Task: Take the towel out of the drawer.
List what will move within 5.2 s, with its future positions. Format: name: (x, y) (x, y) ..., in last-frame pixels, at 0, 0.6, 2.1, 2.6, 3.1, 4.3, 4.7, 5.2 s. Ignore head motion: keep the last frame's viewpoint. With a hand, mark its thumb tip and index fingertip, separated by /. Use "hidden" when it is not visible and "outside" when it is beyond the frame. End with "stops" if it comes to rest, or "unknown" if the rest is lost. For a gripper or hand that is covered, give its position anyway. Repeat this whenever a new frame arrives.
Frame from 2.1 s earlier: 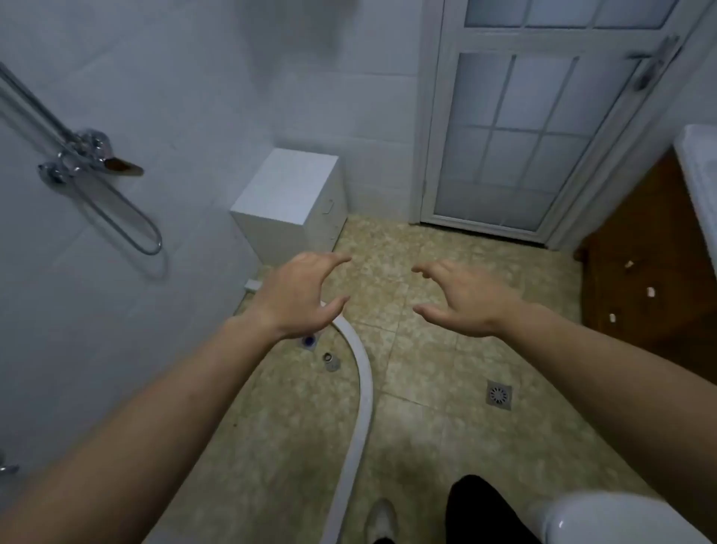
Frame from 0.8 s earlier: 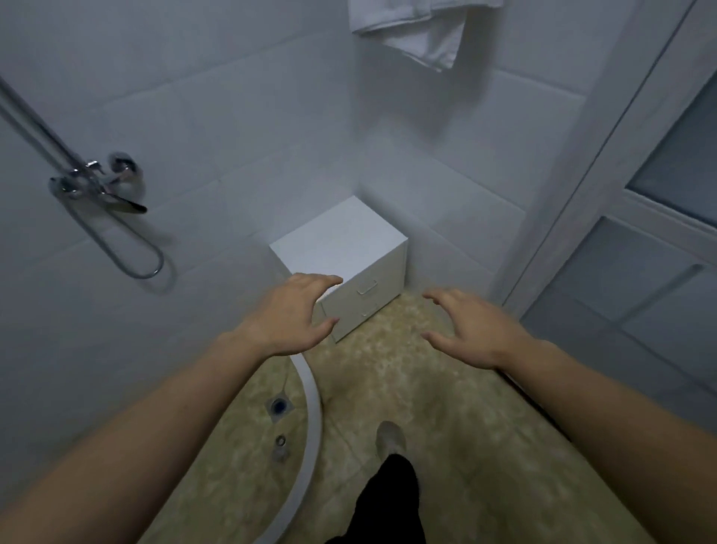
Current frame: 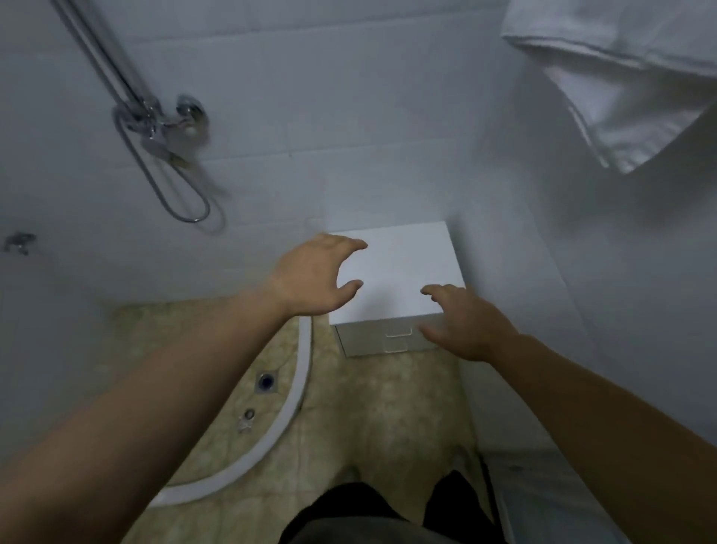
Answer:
white drawer: (397, 328) (397, 328) (401, 323) (407, 343) (406, 350) (402, 335) stops
white hand towel: hidden hidden hidden (405, 330) (405, 330) (412, 343) (412, 314) (403, 273)
left hand: (357, 278)/(360, 240) (367, 264)/(366, 240) (388, 305)/(384, 287) (388, 305)/(384, 287) (389, 322)/(386, 304) (405, 348)/(405, 337) (403, 316)/(405, 306) (387, 286)/(378, 257)
right hand: (420, 324)/(423, 287) (409, 287)/(411, 266) (387, 341)/(395, 338) (400, 370)/(398, 365) (396, 383)/(397, 375) (415, 351)/(413, 329) (414, 322)/(410, 298) (414, 282)/(420, 254)

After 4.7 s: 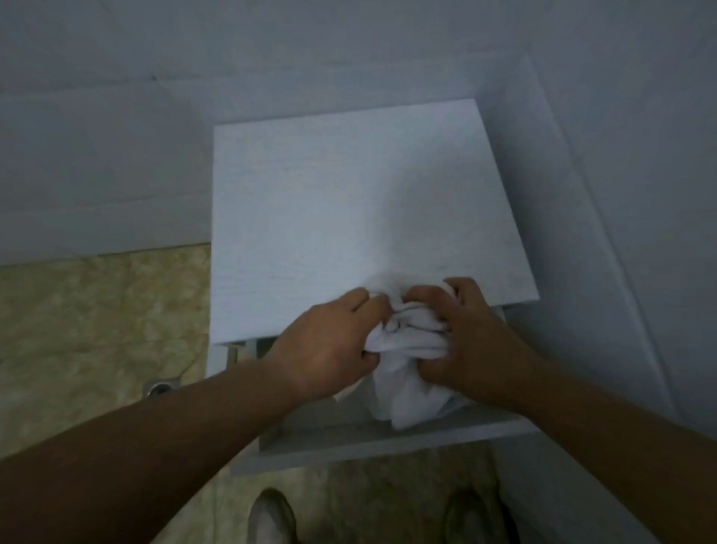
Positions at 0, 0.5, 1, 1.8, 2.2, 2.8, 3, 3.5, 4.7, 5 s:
white drawer: (364, 413) (364, 413) (364, 413) (364, 413) (364, 413) (364, 413) (364, 413) (383, 391) (369, 334) (369, 334)
white hand towel: (408, 348) (386, 222) (402, 227) (407, 212) (402, 200) (401, 193) (400, 186) (397, 198) stops
left hand: (381, 346)/(388, 318) (345, 255)/(321, 176) (387, 326)/(375, 256) (351, 290)/(317, 224) (351, 294)/(320, 236) (338, 272)/(320, 231) (334, 272)/(316, 231) (333, 273)/(309, 231) (334, 273)/(310, 232) (324, 286)/(308, 243)
right hand: (411, 365)/(403, 295) (412, 245)/(433, 171) (426, 335)/(447, 283) (443, 153)/(447, 133) (423, 265)/(436, 223) (394, 290)/(402, 261) (390, 290)/(399, 248) (389, 461)/(394, 380) (388, 319)/(381, 285) (385, 338)/(380, 295)

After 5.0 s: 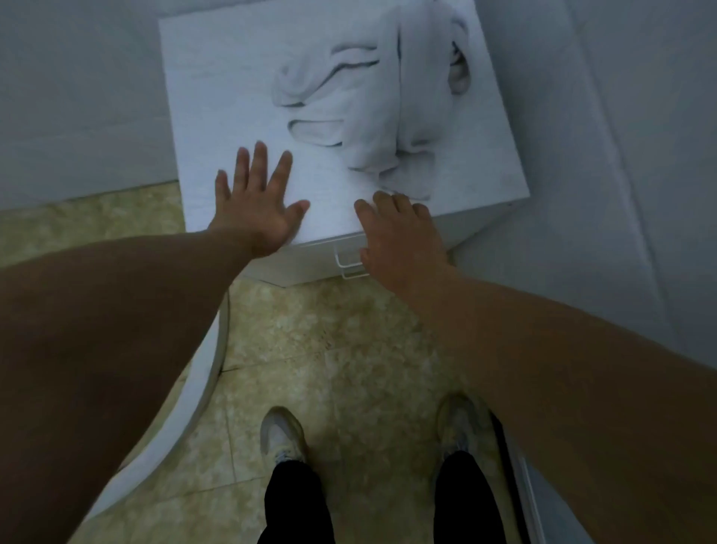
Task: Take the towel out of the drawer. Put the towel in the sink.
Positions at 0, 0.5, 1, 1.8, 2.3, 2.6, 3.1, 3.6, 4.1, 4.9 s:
white hand towel: (383, 95) (383, 95) (383, 95) (386, 85) (390, 73) outside hidden hidden hidden hidden
left hand: (306, 199)/(284, 153) (233, 263)/(220, 181) (301, 116)/outside (380, 150)/(356, 61) (388, 131)/(377, 65) (396, 26)/outside unknown
right hand: (373, 248)/(366, 205) (379, 200)/(402, 104) (399, 119)/(439, 17) (370, 125)/(383, 56) (388, 104)/(402, 40) outside unknown

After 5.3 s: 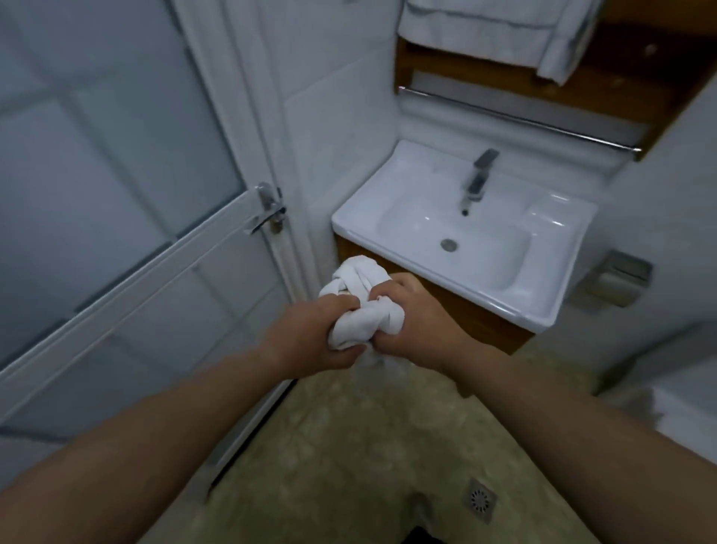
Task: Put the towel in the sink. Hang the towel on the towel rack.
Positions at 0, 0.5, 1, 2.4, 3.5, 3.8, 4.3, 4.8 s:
white hand towel: (364, 307) (468, 236) (470, 182) (456, 220) (493, 109) (513, 72) (517, 38) (521, 43)
left hand: (365, 348)/(362, 312) (461, 252)/(461, 224) (458, 193)/(468, 172) (441, 216)/(440, 205) (504, 91)/(512, 80) (518, 45)/(512, 49) (534, 4)/(530, 9) outside/(517, 2)
right hand: (370, 338)/(367, 301) (461, 252)/(469, 221) (466, 195)/(477, 171) (465, 226)/(472, 223) (510, 82)/(504, 79) (531, 26)/(525, 25) outside outside/(547, 6)

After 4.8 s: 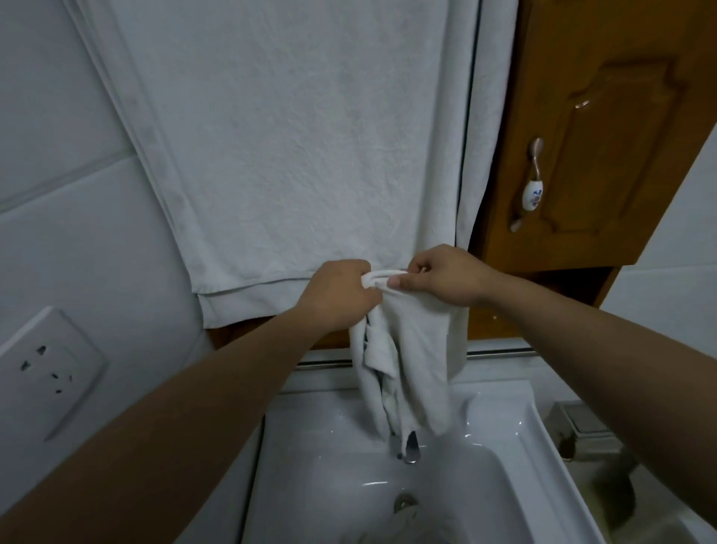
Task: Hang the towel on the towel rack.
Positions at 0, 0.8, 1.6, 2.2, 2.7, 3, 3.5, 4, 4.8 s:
white hand towel: (406, 348) (423, 371) (397, 365) (375, 358) (374, 363) (364, 379) (387, 382) (388, 351) (380, 433)
left hand: (375, 288)/(365, 292) (409, 302)/(407, 304) (344, 281)/(359, 283) (292, 293)/(304, 299) (301, 296)/(310, 302) (344, 288)/(347, 275) (365, 304)/(359, 305) (301, 322)/(310, 327) (369, 319)/(370, 310)
right hand: (388, 278)/(408, 290) (400, 290)/(381, 265) (403, 306)/(405, 305) (430, 297)/(432, 303) (415, 284)/(423, 290) (368, 300)/(370, 284) (381, 285)/(381, 295) (453, 269)/(451, 281) (389, 323)/(384, 337)

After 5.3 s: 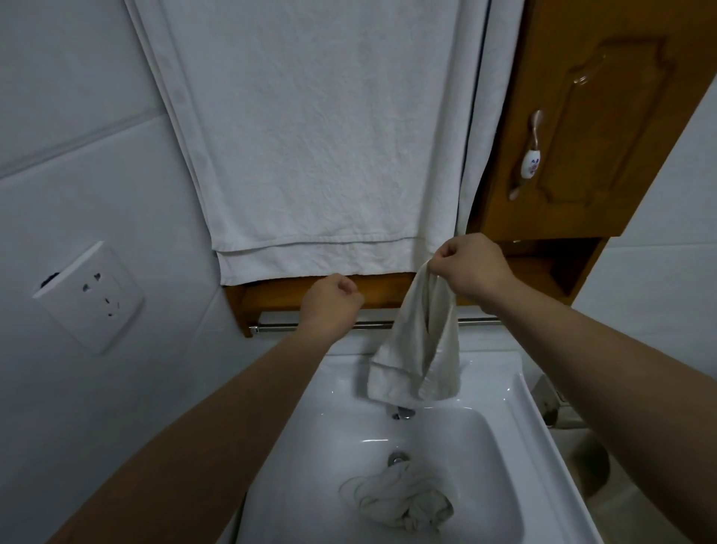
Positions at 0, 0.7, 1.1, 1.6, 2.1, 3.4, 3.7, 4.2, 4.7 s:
white hand towel: (419, 345) (408, 360) (435, 350) (407, 352) (429, 346) (410, 356) (414, 348) (434, 350) (428, 352)
left hand: (357, 291)/(358, 288) (404, 290)/(405, 291) (431, 294)/(415, 272) (401, 287)/(402, 288) (419, 294)/(423, 295) (402, 280)/(403, 278) (388, 280)/(392, 289) (418, 316)/(399, 284) (415, 338)/(416, 311)
right hand: (434, 260)/(438, 268) (429, 270)/(437, 278) (432, 274)/(439, 274) (426, 262)/(428, 265) (417, 266)/(423, 261) (404, 289)/(414, 292) (419, 277)/(424, 280) (425, 288)/(429, 288) (438, 278)/(439, 277)

